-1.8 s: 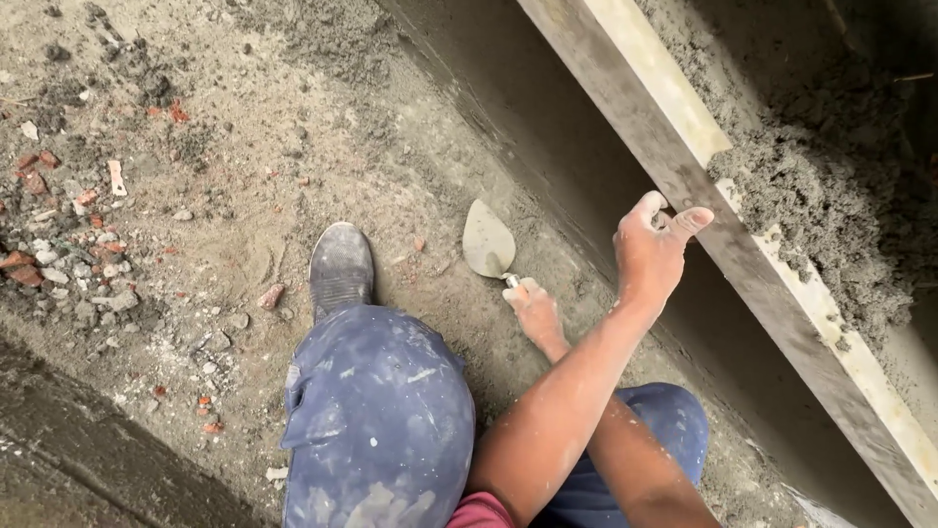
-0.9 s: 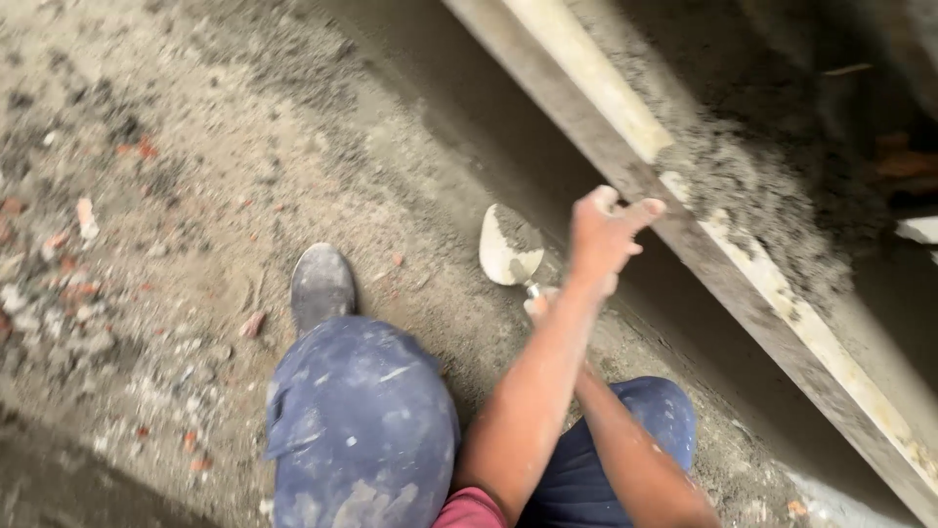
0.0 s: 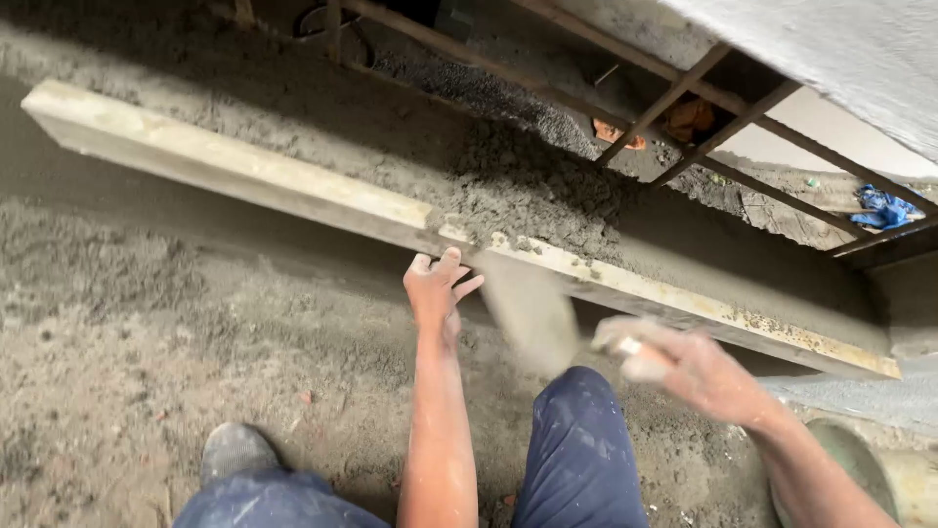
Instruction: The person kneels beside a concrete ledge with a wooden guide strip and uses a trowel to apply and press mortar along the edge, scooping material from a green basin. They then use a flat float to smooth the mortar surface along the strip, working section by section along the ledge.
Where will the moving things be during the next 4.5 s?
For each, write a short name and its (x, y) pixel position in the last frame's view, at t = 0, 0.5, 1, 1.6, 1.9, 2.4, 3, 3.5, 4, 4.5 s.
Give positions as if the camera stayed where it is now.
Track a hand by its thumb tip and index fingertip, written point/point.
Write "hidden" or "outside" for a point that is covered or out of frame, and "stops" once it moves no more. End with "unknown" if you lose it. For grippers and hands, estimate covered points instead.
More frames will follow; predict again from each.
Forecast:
metal trowel with orange handle: (536, 318) (578, 184) (488, 155) (636, 205) (671, 231) (471, 228) (631, 248) (721, 276) (564, 228) (626, 194)
right hand: (637, 365)/(605, 343) (619, 241)/(612, 217) (535, 180)/(531, 160) (683, 232)/(690, 221) (714, 253)/(707, 246) (561, 274)/(518, 246) (693, 298)/(668, 256) (761, 314)/(760, 292) (623, 266)/(608, 247) (677, 230)/(671, 207)

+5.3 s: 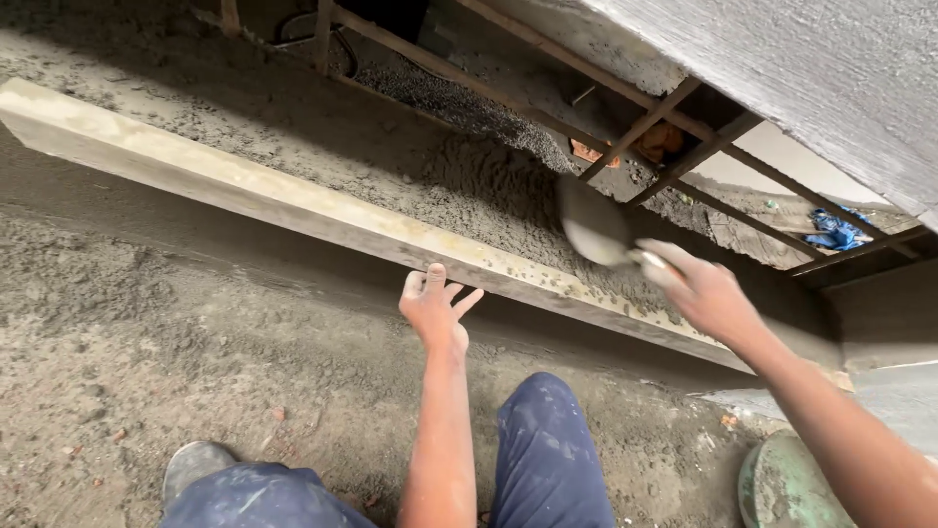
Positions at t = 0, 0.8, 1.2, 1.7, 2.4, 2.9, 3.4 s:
metal trowel with orange handle: (598, 226) (527, 191) (510, 246) (486, 210) (491, 236) (672, 304) (529, 239)
left hand: (435, 262)/(441, 273) (433, 256)/(436, 279) (436, 262)/(438, 279) (449, 257)/(446, 272) (438, 268)/(440, 276) (431, 266)/(432, 287) (419, 267)/(419, 289)
right hand: (650, 270)/(644, 244) (597, 205)/(592, 202) (579, 273)/(565, 259) (546, 246)/(537, 231) (560, 271)/(543, 241) (716, 341)/(716, 320) (571, 273)/(556, 278)

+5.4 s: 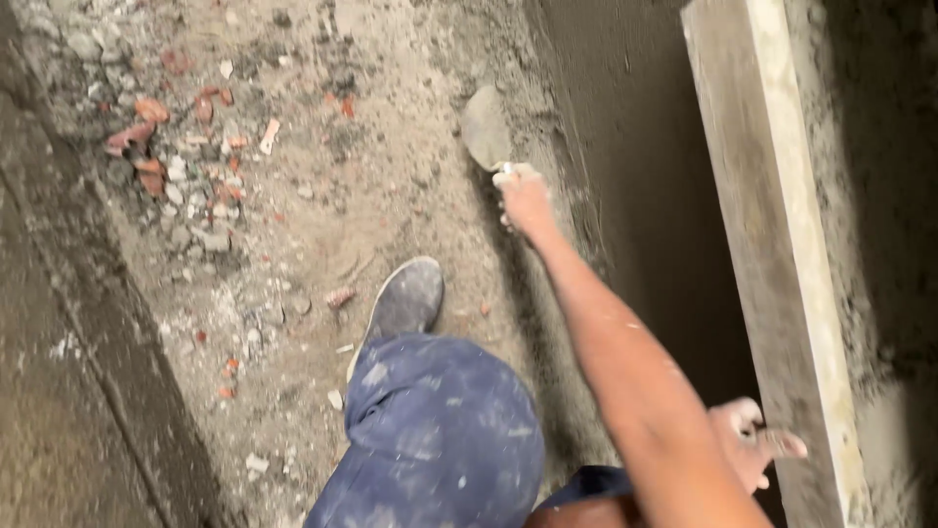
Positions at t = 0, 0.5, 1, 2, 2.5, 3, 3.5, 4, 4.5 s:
metal trowel with orange handle: (487, 132) (483, 111) (542, 130) outside outside outside outside outside outside
right hand: (498, 177)/(500, 172) (496, 147)/(501, 143) (535, 181)/(544, 176) outside outside outside outside outside outside

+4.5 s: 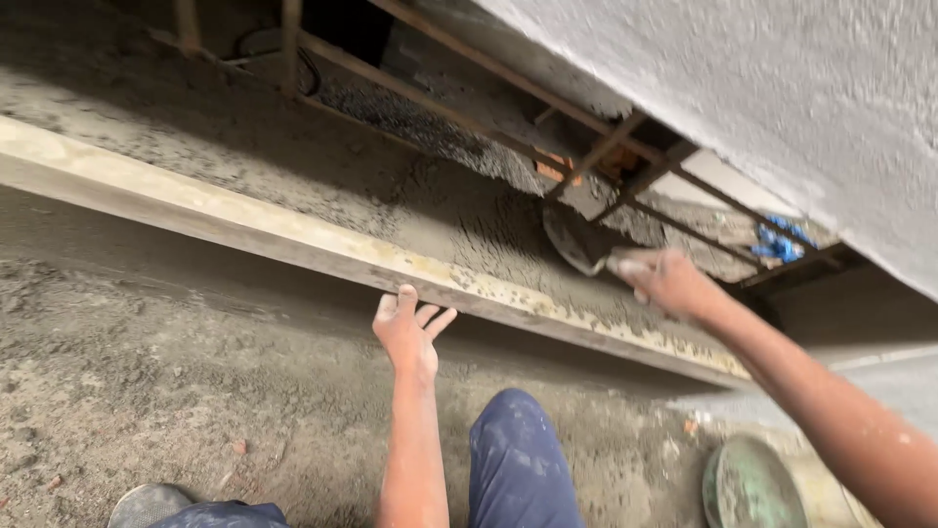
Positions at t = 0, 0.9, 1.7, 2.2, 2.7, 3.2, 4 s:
metal trowel with orange handle: (576, 241) (450, 200) (380, 193) (286, 329) (234, 405) (217, 375) (290, 344)
left hand: (405, 281)/(413, 286) (405, 279)/(416, 284) (410, 255)/(416, 258) (332, 230)/(346, 248) (299, 209)/(309, 221) (325, 223)/(334, 236) (446, 270)/(447, 291)
right hand: (621, 261)/(615, 259) (497, 220)/(498, 207) (487, 281)/(485, 247) unknown

